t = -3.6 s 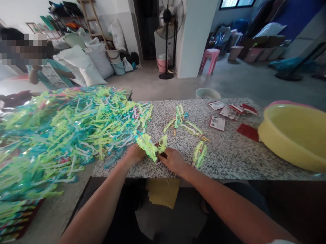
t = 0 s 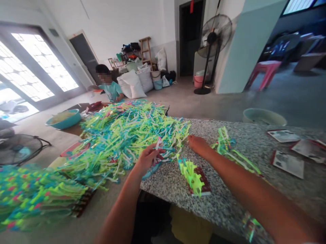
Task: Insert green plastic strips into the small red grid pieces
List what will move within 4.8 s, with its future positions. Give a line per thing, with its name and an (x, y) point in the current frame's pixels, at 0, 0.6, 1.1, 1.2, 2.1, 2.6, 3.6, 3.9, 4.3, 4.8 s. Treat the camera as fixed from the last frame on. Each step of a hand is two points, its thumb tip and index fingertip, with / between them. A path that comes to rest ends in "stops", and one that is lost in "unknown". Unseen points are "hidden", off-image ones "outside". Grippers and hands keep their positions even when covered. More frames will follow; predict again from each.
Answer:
red grid piece with green strips: (196, 178) (196, 178) (196, 178) (196, 178) (196, 178) (196, 178) (191, 173) (191, 173) (191, 174) (188, 174)
pink plastic strip: (158, 145) outside outside outside outside (209, 229) (205, 176) (195, 180) (192, 180) (178, 178)
left hand: (161, 150)/(160, 147) outside outside outside outside outside (189, 196)/(189, 188) (193, 195)/(190, 188) (193, 193)/(191, 187) (186, 190)/(184, 184)
right hand: (190, 141)/(189, 141) outside outside outside outside outside (200, 191)/(199, 191) (198, 192)/(197, 189) (198, 191)/(196, 190) (199, 198)/(196, 198)

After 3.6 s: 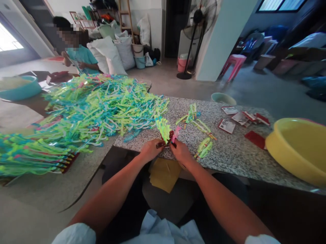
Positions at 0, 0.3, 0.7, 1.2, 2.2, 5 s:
pink plastic strip: (176, 134) (169, 137) (166, 138) (156, 137) (153, 134) hidden
right hand: (171, 144)/(171, 145) (170, 145)/(169, 144) (169, 144)/(169, 144) (169, 147)/(168, 148) (207, 137)/(210, 141) (198, 138)/(199, 142)

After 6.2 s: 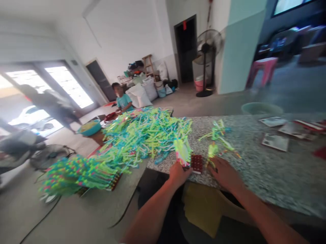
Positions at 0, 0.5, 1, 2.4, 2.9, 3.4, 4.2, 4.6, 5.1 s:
left hand: (190, 169)/(186, 164) (192, 168)/(185, 156) (190, 168)/(183, 159) (156, 149)/(149, 140) (152, 140)/(148, 138) (152, 135)/(148, 131) (161, 145)/(161, 139) (167, 152)/(164, 146) (164, 152)/(163, 147)

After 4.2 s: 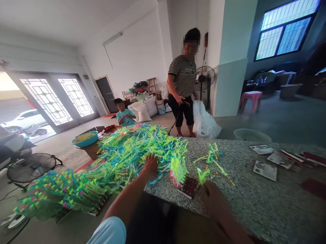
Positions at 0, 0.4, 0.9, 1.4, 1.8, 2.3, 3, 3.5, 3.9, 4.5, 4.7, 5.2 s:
left hand: (156, 164)/(157, 158) (162, 173)/(159, 165) (159, 173)/(158, 167) (158, 173)/(157, 168) (154, 169)/(148, 161) (160, 174)/(160, 169) (158, 174)/(160, 171) (159, 176)/(162, 173) (157, 175)/(161, 173) (160, 171)/(155, 163) (161, 170)/(155, 163) (162, 165)/(159, 158)

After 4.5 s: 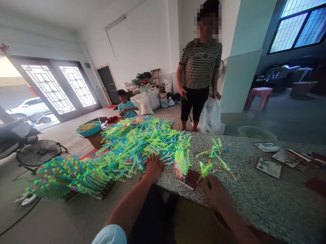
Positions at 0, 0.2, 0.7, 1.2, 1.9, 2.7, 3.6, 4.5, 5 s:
small bundle of green strips: (205, 169) (205, 169) (205, 169) (204, 169) (205, 169) (205, 169) (205, 170) (216, 166) (216, 166)
small bunch of pink and green strips: hidden hidden hidden hidden hidden hidden hidden (165, 131) (153, 133)
left hand: (163, 162)/(158, 155) (164, 162)/(158, 154) (165, 156)/(162, 150) (163, 160)/(162, 155) (151, 146)/(147, 140) (163, 164)/(162, 159) (162, 163)/(162, 159) (161, 162)/(160, 157) (155, 137)/(150, 133)

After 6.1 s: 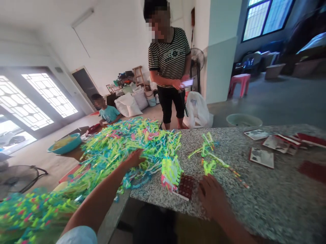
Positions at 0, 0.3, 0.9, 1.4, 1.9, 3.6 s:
small bundle of green strips: (209, 167) (209, 167) (209, 167) (220, 167) (220, 164) (220, 182)
small bunch of pink and green strips: (137, 155) (141, 159) (143, 161) stops
left hand: (144, 158)/(143, 150) (149, 165)/(148, 153) (153, 184)/(147, 171) (154, 176)/(150, 166) (178, 185)/(173, 180) (179, 186)/(179, 174)
right hand: (199, 187)/(198, 184) (199, 186)/(198, 184) (201, 186)/(200, 183) (213, 182)/(213, 179) (218, 176)/(217, 173) (199, 152)/(201, 153)

